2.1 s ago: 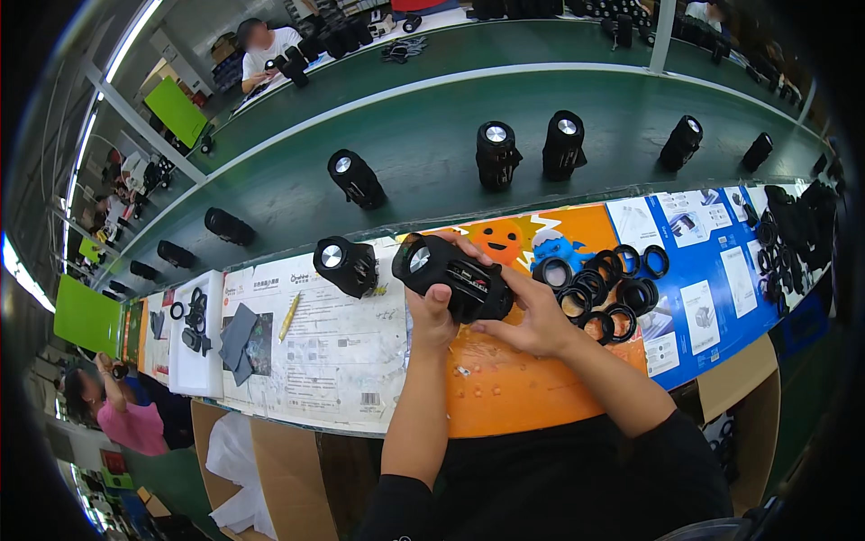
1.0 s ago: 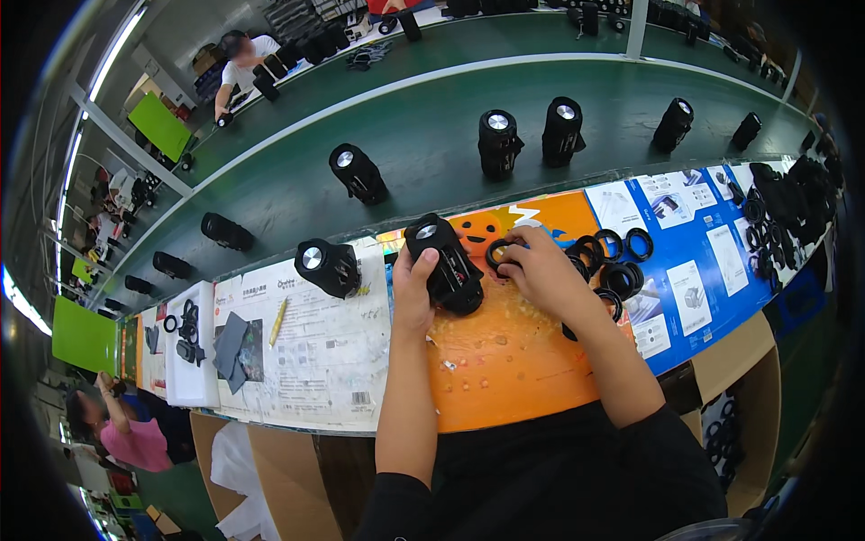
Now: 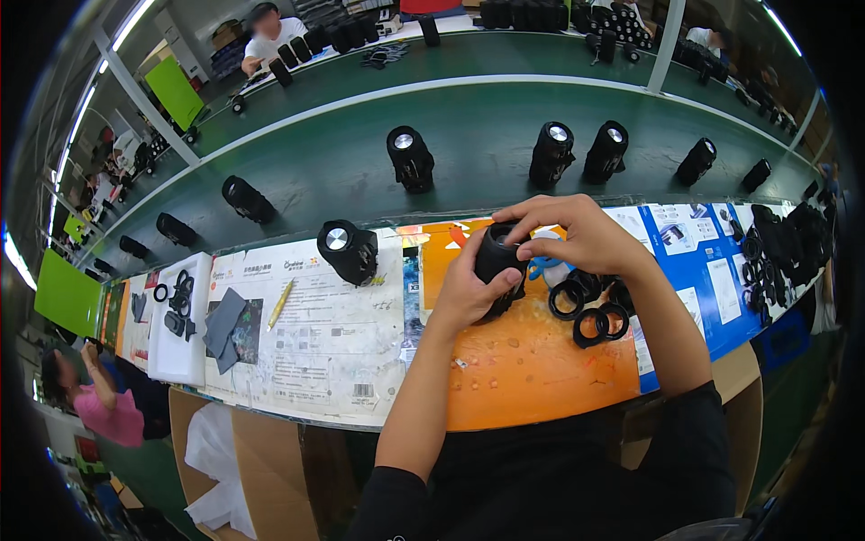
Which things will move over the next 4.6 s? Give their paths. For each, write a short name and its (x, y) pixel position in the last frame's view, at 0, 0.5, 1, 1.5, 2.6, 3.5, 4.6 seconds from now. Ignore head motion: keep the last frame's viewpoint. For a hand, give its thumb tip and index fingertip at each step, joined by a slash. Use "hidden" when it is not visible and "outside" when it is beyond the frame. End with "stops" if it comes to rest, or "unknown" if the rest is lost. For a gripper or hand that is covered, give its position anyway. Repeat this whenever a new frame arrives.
black cylindrical speaker: (497, 270) (493, 264) (511, 285) (528, 225) (649, 147) stops
black cylindrical speaker: (605, 151) (605, 151) (605, 151) (640, 153) (544, 222) (482, 237) (499, 244)
left hand: (521, 270)/(500, 232) (522, 268)/(504, 236) (512, 280)/(497, 247) (495, 252)/(476, 209) (481, 249)/(484, 221) (457, 254)/(447, 215) (445, 245)/(449, 224)
right hand: (525, 254)/(509, 236) (533, 255)/(496, 245) (445, 244)/(447, 249) (628, 140)/(636, 115) (507, 258)/(525, 208) (477, 312)/(491, 253) (477, 309)/(490, 259)

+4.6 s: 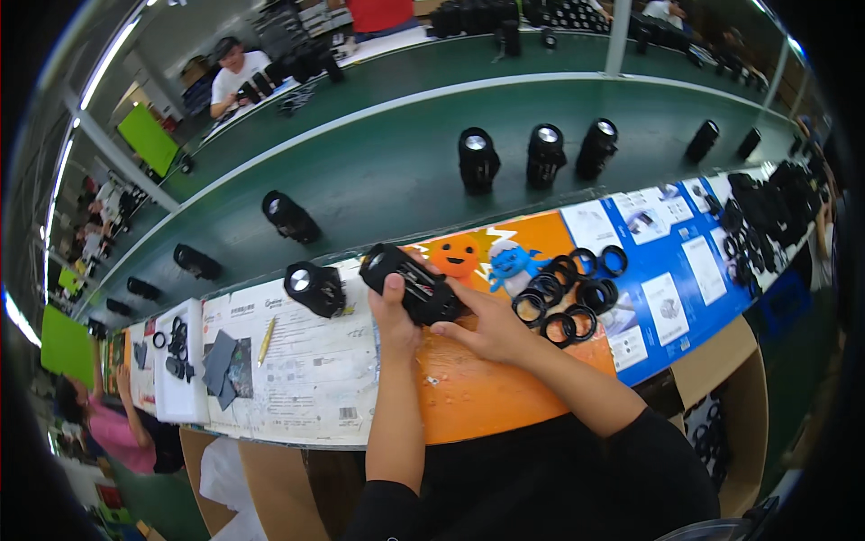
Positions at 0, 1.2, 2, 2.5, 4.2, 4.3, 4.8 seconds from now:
black cylindrical speaker: (412, 284) (424, 296) (428, 297) (430, 297) (478, 265) (478, 245) (495, 144)
black cylindrical speaker: (477, 158) (477, 158) (477, 158) (477, 158) (477, 158) (477, 158) (583, 121)
black rubber ring: (528, 308) (481, 262) (441, 259) (442, 263) hidden hidden hidden
left hand: (397, 275)/(404, 251) (446, 276)/(437, 246) (465, 291)/(451, 253) (464, 285)/(449, 249) (481, 301)/(432, 243) (478, 285)/(444, 237) (502, 160)/(483, 132)
right hand: (440, 328)/(451, 277) (493, 272)/(492, 262) (460, 275)/(459, 267) (466, 277)/(425, 274) (480, 245)/(478, 224) (501, 239)/(504, 213) (580, 148)/(588, 113)

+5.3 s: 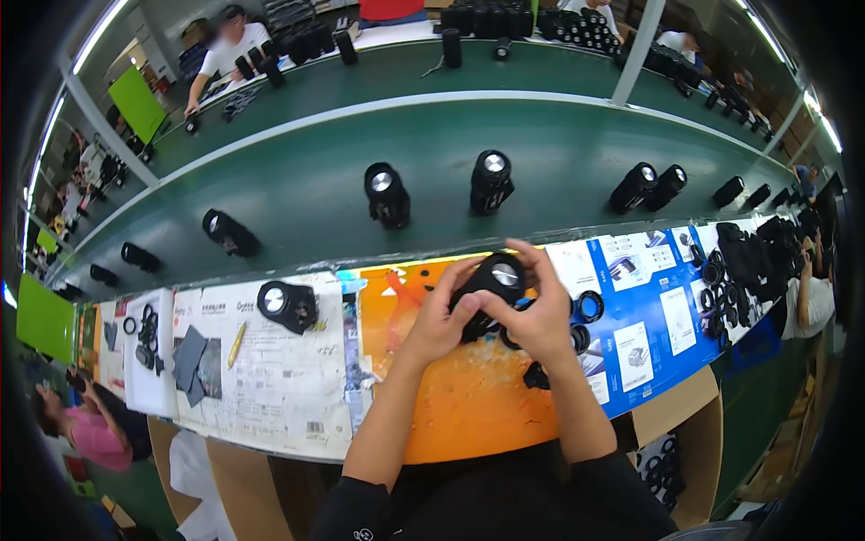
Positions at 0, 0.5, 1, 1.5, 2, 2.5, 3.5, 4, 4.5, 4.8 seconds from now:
black cylindrical speaker: (487, 295) (416, 294) (411, 299) (415, 296) (419, 300) (410, 298) (418, 295) (420, 298) (429, 303) (440, 307)
black rubber ring: (517, 334) (517, 334) (517, 334) (517, 334) (517, 334) (517, 334) (517, 334) (485, 326) (459, 278) (427, 282)
left hand: (476, 292)/(476, 260) (377, 278)/(403, 258) (372, 287)/(386, 257) (390, 292)/(405, 260) (400, 301)/(413, 269) (397, 285)/(408, 265) (402, 275)/(411, 254) (402, 275)/(413, 262) (420, 288)/(428, 267) (452, 305)/(441, 275)
right hand: (481, 293)/(512, 240) (428, 335)/(440, 293) (431, 343)/(438, 290) (430, 345)/(437, 300) (428, 348)/(433, 307) (497, 326)/(501, 304) (552, 298)/(551, 278) (506, 337)/(501, 322) (482, 280)/(480, 281) (453, 274)/(452, 275)

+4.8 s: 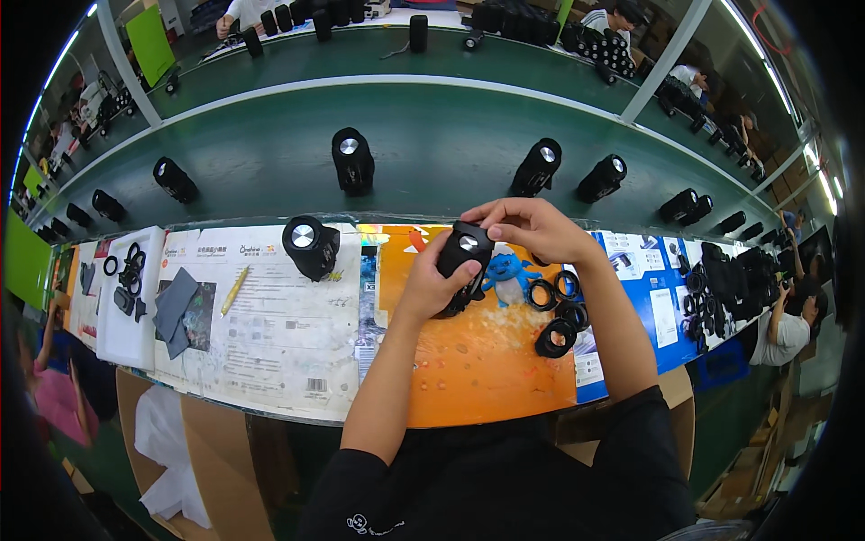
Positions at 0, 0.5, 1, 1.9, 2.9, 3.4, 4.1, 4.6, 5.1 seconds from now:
black cylindrical speaker: (459, 268) (460, 267) (467, 269) (524, 225) (588, 162) stops
black cylindrical speaker: (537, 168) (537, 168) (537, 168) (584, 169) (603, 242) (447, 258) (437, 250) (447, 251) (427, 260)
left hand: (479, 263)/(465, 236) (480, 265)/(467, 238) (488, 267)/(473, 235) (476, 270)/(457, 237) (527, 188)/(523, 156) (399, 238)/(423, 232) (407, 249)/(423, 224) (428, 254)/(431, 224) (413, 233)/(416, 226)
right hand: (488, 231)/(484, 233) (491, 253)/(476, 239) (496, 245)/(467, 226) (571, 160)/(583, 141) (554, 253)/(580, 209) (459, 281)/(469, 245) (434, 310)/(446, 261) (438, 310)/(449, 258) (524, 241)/(535, 249)

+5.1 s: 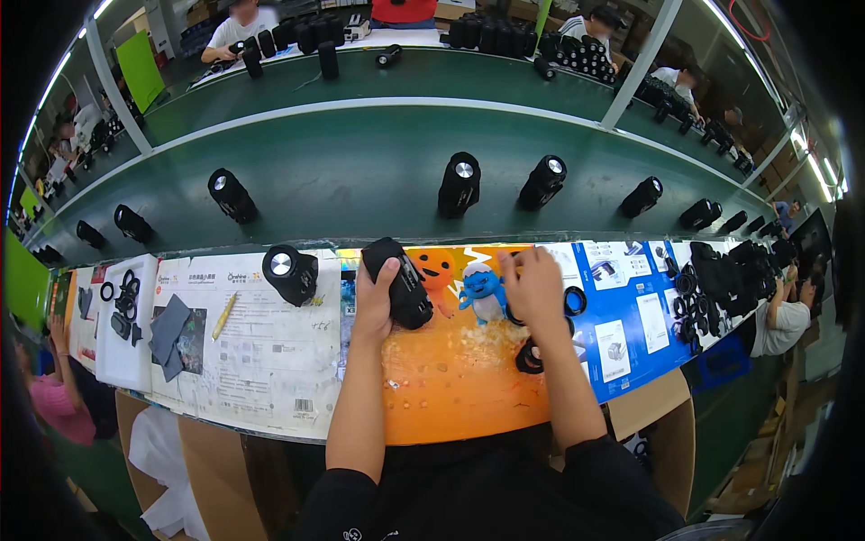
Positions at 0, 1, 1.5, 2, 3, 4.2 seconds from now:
black cylindrical speaker: (397, 283) (404, 297) (390, 299) (391, 294) (393, 295) (467, 218)
black cylindrical speaker: (459, 184) (459, 184) (459, 184) (459, 184) (459, 184) (550, 187)
black rubber ring: (522, 262) (429, 259) (430, 261) (431, 261) (438, 263) hidden
left hand: (393, 257)/(397, 249) (439, 290)/(424, 261) (441, 290)/(429, 260) (441, 288)/(432, 259) (452, 292)/(436, 261) (452, 241)/(437, 212)
right hand: (503, 258)/(516, 266) (448, 258)/(440, 255) (444, 278)/(444, 268) (454, 281)/(419, 265) (463, 289)/(426, 273) (543, 189)/(568, 162)

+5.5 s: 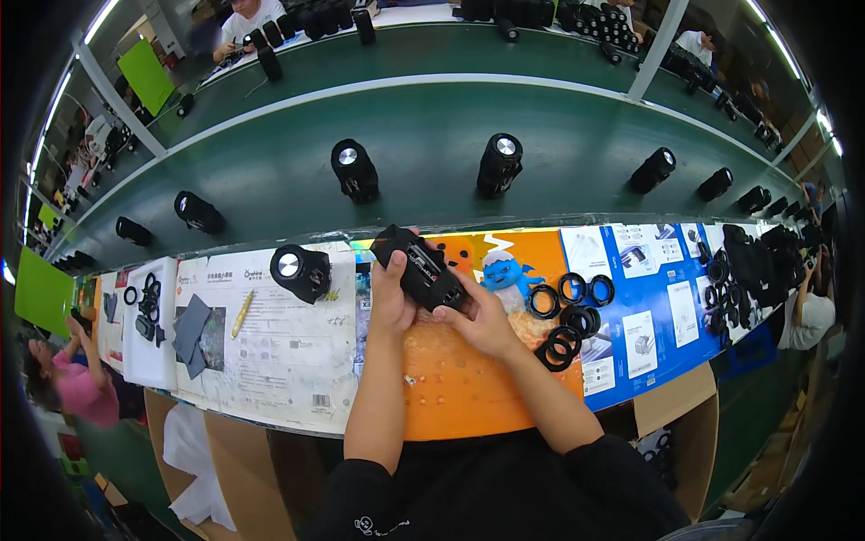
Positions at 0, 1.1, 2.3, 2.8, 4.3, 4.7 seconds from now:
black cylindrical speaker: (419, 269) (425, 281) (414, 285) (421, 288) (428, 298) (439, 297)
black rubber ring: (543, 300) (543, 300) (480, 321) (479, 306) (452, 256) (464, 258)
left hand: (396, 249)/(414, 230) (400, 253)/(422, 240) (412, 250)/(417, 236) (429, 257)/(427, 237) (473, 285)/(457, 240) (478, 286)/(464, 247)
right hand: (435, 313)/(444, 265) (446, 310)/(448, 268) (499, 318)/(489, 298) (493, 319)/(489, 308) (484, 276)/(445, 263) (460, 246)/(435, 240)

